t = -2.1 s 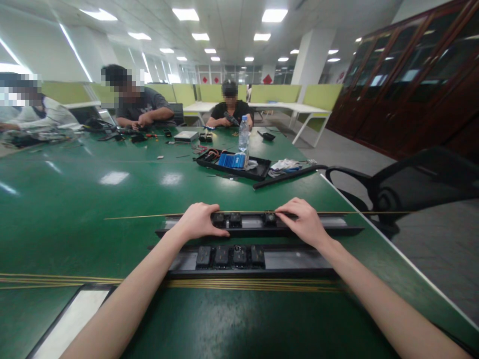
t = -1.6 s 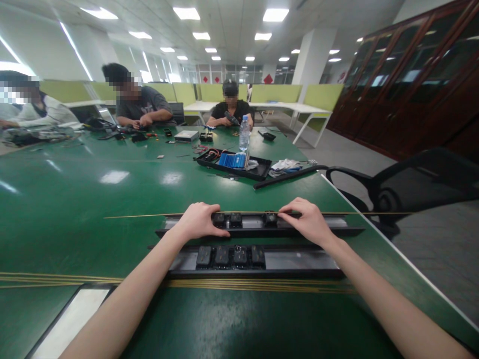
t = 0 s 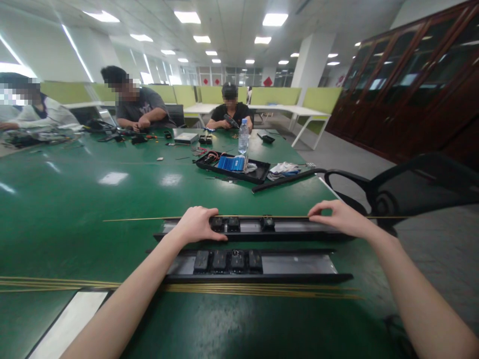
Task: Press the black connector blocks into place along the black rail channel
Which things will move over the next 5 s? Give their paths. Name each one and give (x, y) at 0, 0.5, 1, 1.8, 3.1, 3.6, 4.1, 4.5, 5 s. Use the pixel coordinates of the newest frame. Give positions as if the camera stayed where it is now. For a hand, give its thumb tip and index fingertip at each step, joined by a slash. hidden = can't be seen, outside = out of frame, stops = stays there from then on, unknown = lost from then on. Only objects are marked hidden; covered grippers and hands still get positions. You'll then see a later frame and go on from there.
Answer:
right hand: (309, 218)/(309, 219) (317, 218)/(317, 219) (328, 216)/(327, 219) (348, 193)/(342, 186) (278, 218)/(273, 218) stops

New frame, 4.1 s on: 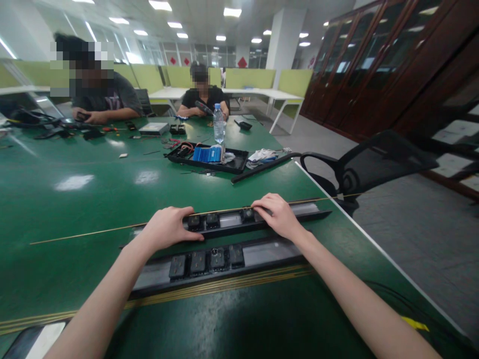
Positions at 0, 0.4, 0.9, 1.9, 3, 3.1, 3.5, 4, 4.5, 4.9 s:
right hand: (256, 208)/(252, 207) (257, 208)/(251, 208) (257, 207)/(250, 207) (258, 207)/(254, 208) (281, 204)/(278, 205) (284, 203)/(280, 204) (295, 203)/(290, 204) (308, 201)/(304, 202) (317, 194)/(311, 191) (300, 189)/(291, 170)

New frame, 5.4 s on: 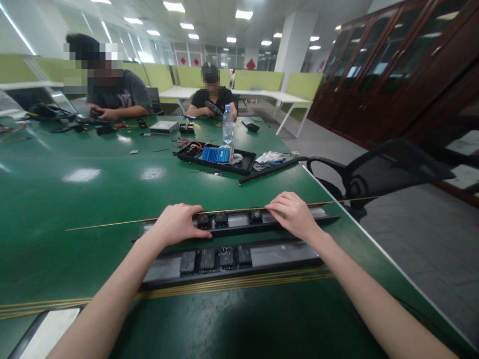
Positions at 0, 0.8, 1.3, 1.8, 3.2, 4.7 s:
right hand: (271, 210)/(266, 212) (266, 212)/(260, 208) (267, 210)/(263, 210) (268, 211)/(260, 209) (269, 210)/(264, 210) (291, 207)/(287, 208)

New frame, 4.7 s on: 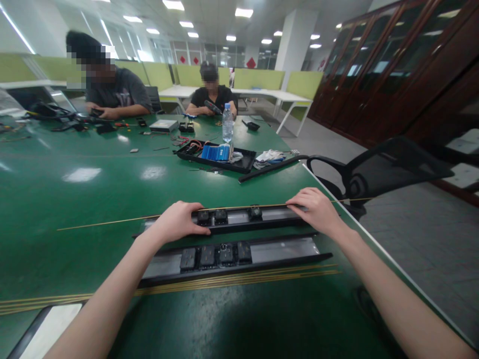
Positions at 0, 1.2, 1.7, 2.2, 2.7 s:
right hand: (291, 205)/(287, 206) (311, 204)/(308, 204) (321, 203)/(316, 203) (329, 201)/(319, 200) (310, 193)/(298, 182)

